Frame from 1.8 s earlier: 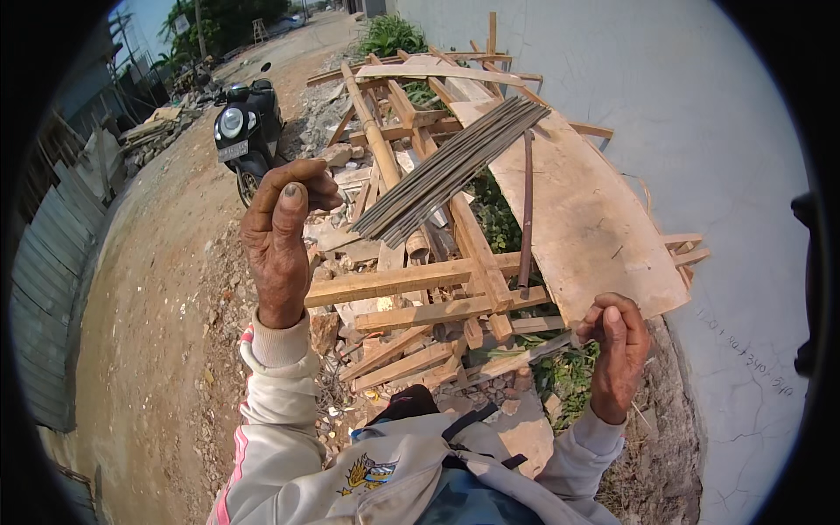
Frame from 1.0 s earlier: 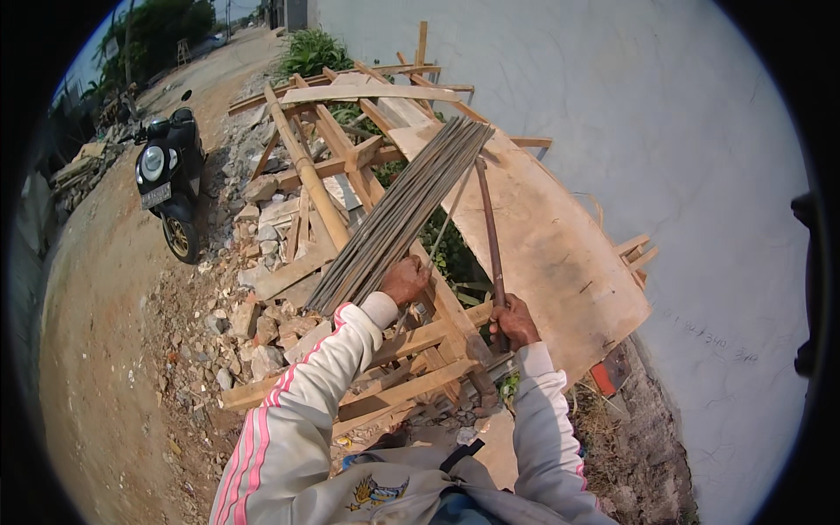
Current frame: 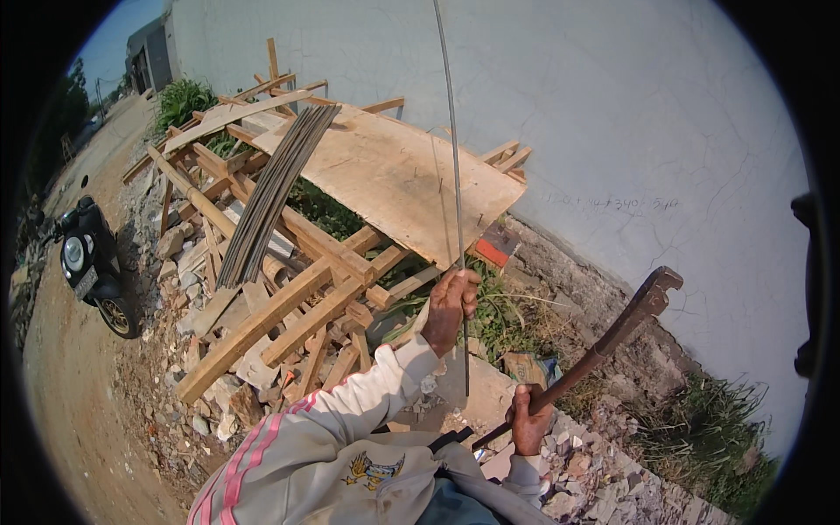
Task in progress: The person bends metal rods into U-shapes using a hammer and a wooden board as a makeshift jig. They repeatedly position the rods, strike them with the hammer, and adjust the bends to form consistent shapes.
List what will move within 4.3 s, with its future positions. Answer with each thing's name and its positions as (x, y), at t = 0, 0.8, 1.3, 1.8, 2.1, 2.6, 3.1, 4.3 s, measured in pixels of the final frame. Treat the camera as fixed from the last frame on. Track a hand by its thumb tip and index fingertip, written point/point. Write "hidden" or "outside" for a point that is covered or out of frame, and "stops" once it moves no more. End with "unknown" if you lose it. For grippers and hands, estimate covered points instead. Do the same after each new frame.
rusty rebar bending wrench: (581, 369) (605, 292) (636, 254) (587, 281) (610, 258) (598, 270) (596, 296) (599, 307)
thin steel rod: (458, 197) (563, 166) (500, 255) (483, 221) (502, 226) (516, 226) (521, 262) (522, 267)
left hand: (459, 270)/(475, 283) (515, 239)/(511, 262) (472, 240)/(471, 233) (464, 213)/(458, 206) (488, 221)/(482, 212) (510, 203)/(504, 195) (543, 280)/(546, 284) (547, 291)/(551, 299)
right hand: (521, 386)/(517, 396) (572, 350)/(581, 347) (612, 330)/(621, 321) (584, 343)/(587, 342) (611, 308)/(615, 302) (595, 325)/(596, 334) (590, 332)/(593, 340) (587, 354)/(595, 367)

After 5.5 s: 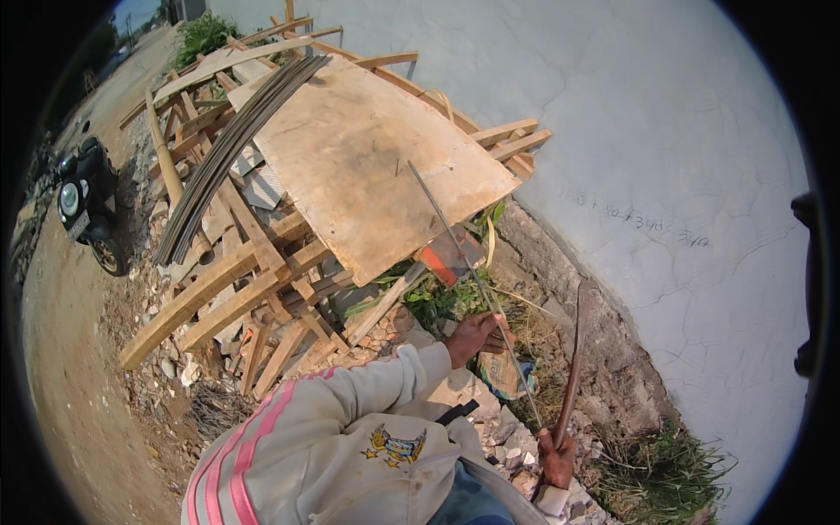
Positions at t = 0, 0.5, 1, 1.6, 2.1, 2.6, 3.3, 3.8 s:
rusty rebar bending wrench: (575, 378) (549, 312) (536, 285) (529, 288) (538, 289) (535, 290) (546, 326) (548, 289)
thin steel rod: (483, 289) (465, 259) (448, 230) (444, 221) (447, 226) (450, 234) (459, 262) (458, 257)
left hand: (498, 316)/(502, 326) (433, 256)/(436, 260) (417, 168)/(409, 161) (416, 168)/(408, 162) (423, 187)/(409, 164) (422, 188)/(407, 165) (415, 184)/(400, 159) (413, 184)/(399, 160)
right hand: (543, 431)/(545, 443) (538, 370)/(542, 381) (521, 348)/(529, 363) (520, 346)/(525, 356) (521, 346)/(524, 356) (527, 345)/(536, 353) (574, 353)/(590, 364) (573, 297)/(592, 298)

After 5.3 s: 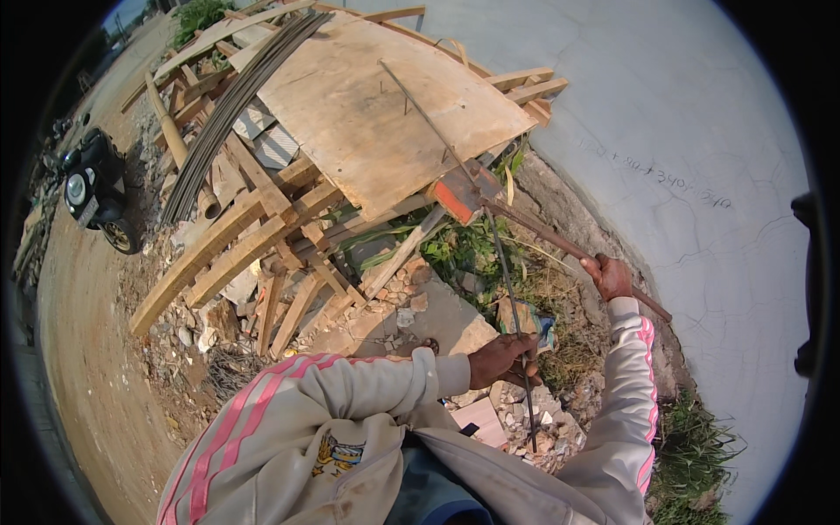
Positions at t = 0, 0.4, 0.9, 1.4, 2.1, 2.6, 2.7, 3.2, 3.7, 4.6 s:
rusty rebar bending wrench: (571, 248) (560, 282) (544, 311) (539, 330) (501, 352) (473, 353) (473, 353) (456, 360) (488, 332) (563, 441)
thin steel rod: (492, 223) (471, 223) (442, 225) (458, 219) (427, 213) (420, 198) (419, 199) (429, 201) (445, 202) (466, 307)
left hand: (531, 334)/(529, 360) (460, 333)/(467, 342) (391, 327)/(403, 319) (365, 337)/(379, 324) (334, 274)/(355, 256) (330, 246)/(347, 228) (329, 247)/(347, 229) (330, 237)/(347, 224) (363, 249)/(377, 250) (270, 259)/(283, 258)
right hand: (580, 261)/(595, 270) (563, 302)/(581, 324) (538, 316)/(555, 344) (557, 442)/(559, 454) (483, 470)/(486, 487) (438, 471)/(446, 488) (438, 472)/(446, 487) (414, 470)/(427, 485) (454, 429)/(472, 437) (466, 458)/(499, 456)

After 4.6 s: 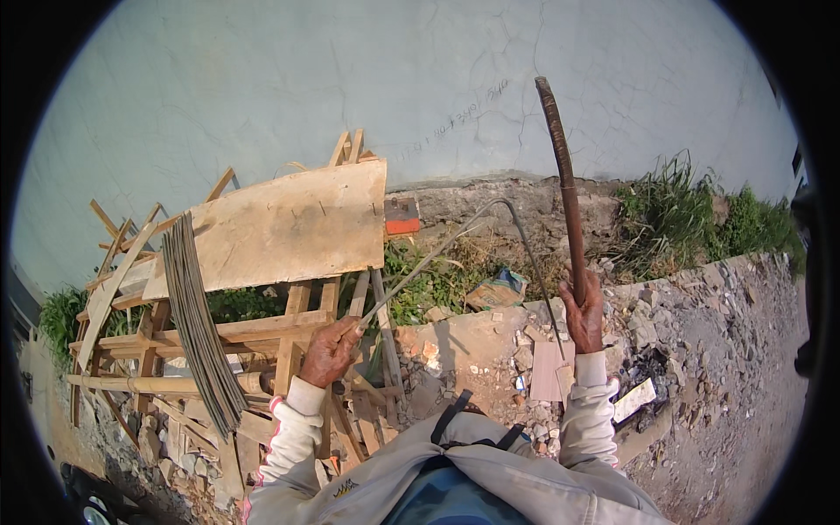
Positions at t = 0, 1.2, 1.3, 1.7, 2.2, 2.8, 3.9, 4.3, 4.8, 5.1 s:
rusty rebar bending wrench: (571, 217) (424, 186) (424, 187) (421, 192) (420, 187) (411, 189) (485, 203) (478, 203) (465, 199) (465, 200)
thin steel rod: (475, 217) (383, 216) (385, 216) (383, 223) (380, 223) (386, 215) stops
left hand: (361, 326)/(364, 326) (385, 316)/(376, 307) (384, 315)/(375, 305) (370, 324)/(362, 319) (348, 314)/(341, 312) (373, 229)/(365, 228) (376, 233)/(372, 231) stops
right hand: (562, 281)/(570, 268) (457, 213)/(460, 215) (456, 214)/(459, 217) (458, 219)/(465, 223) (459, 218)/(463, 221) (448, 218)/(447, 217) (517, 202)/(530, 199) (506, 194)/(514, 190) (477, 178)/(483, 171) (473, 181)/(483, 175)

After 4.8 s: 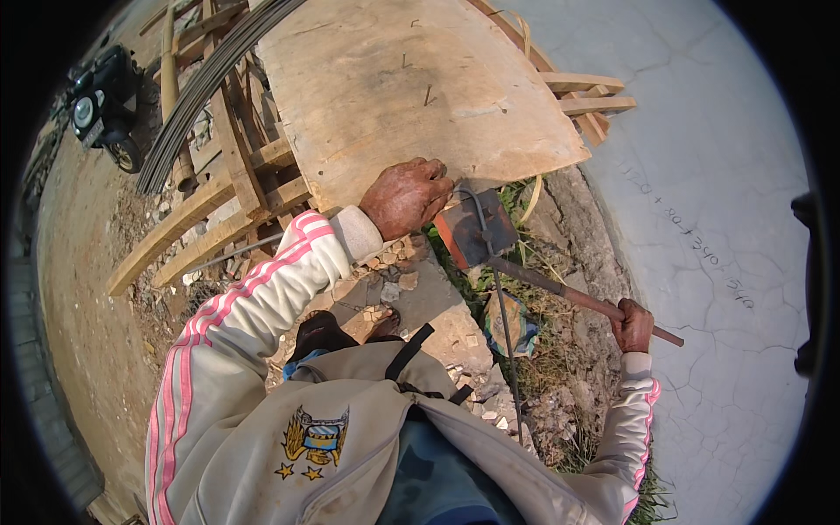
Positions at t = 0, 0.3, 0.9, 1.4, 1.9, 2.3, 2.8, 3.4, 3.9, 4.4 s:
rusty rebar bending wrench: (575, 297) (574, 297) (574, 299) (552, 333) (541, 362) (507, 390) (497, 395) (466, 410) (443, 408) (440, 413)
thin steel rod: (478, 207) (478, 206) (480, 206) (484, 206) (492, 209) (501, 215) (485, 223) (478, 227) (473, 225) (468, 224)
left hand: (442, 198)/(443, 189) (443, 199)/(442, 189) (444, 198)/(446, 187) (447, 191)/(449, 179) (458, 192)/(461, 181) (469, 196)/(477, 183) (441, 271)/(466, 240) (332, 322)/(356, 293) (339, 284)/(357, 265) (352, 269)/(371, 259)
right hand: (609, 310)/(621, 317) (603, 305)/(615, 318) (605, 308)/(614, 323) (570, 369)/(573, 372) (540, 399)/(548, 418) (493, 420)/(500, 443) (485, 429)/(480, 445) (453, 421)/(459, 436) (434, 406)/(440, 424) (435, 400)/(444, 423)

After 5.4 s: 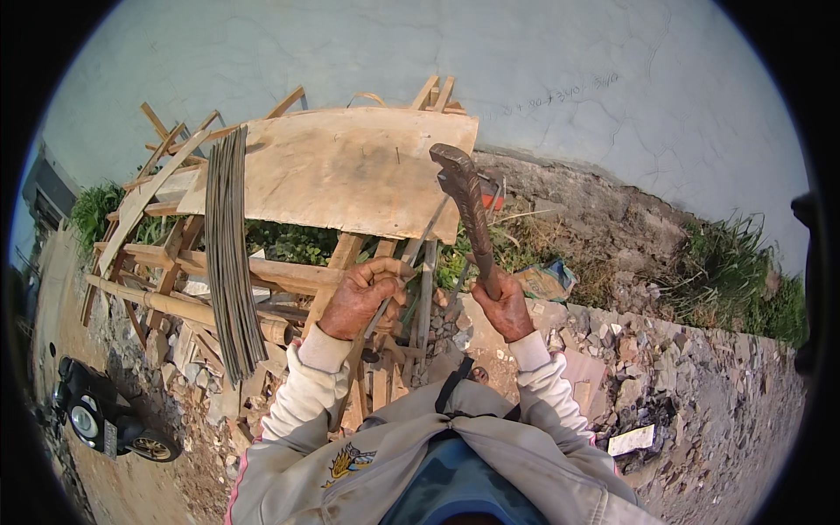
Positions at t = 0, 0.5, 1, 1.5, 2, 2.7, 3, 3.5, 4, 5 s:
rusty rebar bending wrench: (482, 249) (559, 69) (530, 37) (459, 22) (406, 31) (494, 11) (527, 25) (550, 34) (582, 68) (535, 226)
thin steel rod: (483, 184) (483, 180) (496, 168) (509, 159) (493, 156) (494, 193) (465, 198) (457, 194) (463, 205) (376, 162)
left hand: (396, 283)/(410, 269) (485, 75)/(475, 78) (476, 27)/(470, 22) (467, 29)/(460, 20) (438, 45)/(434, 33) (446, 91)/(452, 104) (459, 79)/(460, 103) (465, 82)/(462, 101) (435, 190)/(428, 197) (372, 163)/(365, 158)
right hand: (469, 284)/(474, 260) (526, 98)/(527, 108) (503, 37)/(505, 47) (439, 34)/(443, 43) (395, 48)/(400, 55) (470, 21)/(479, 30) (501, 37)/(508, 45) (523, 51)/(527, 59) (554, 68)/(557, 78) (514, 224)/(513, 234)

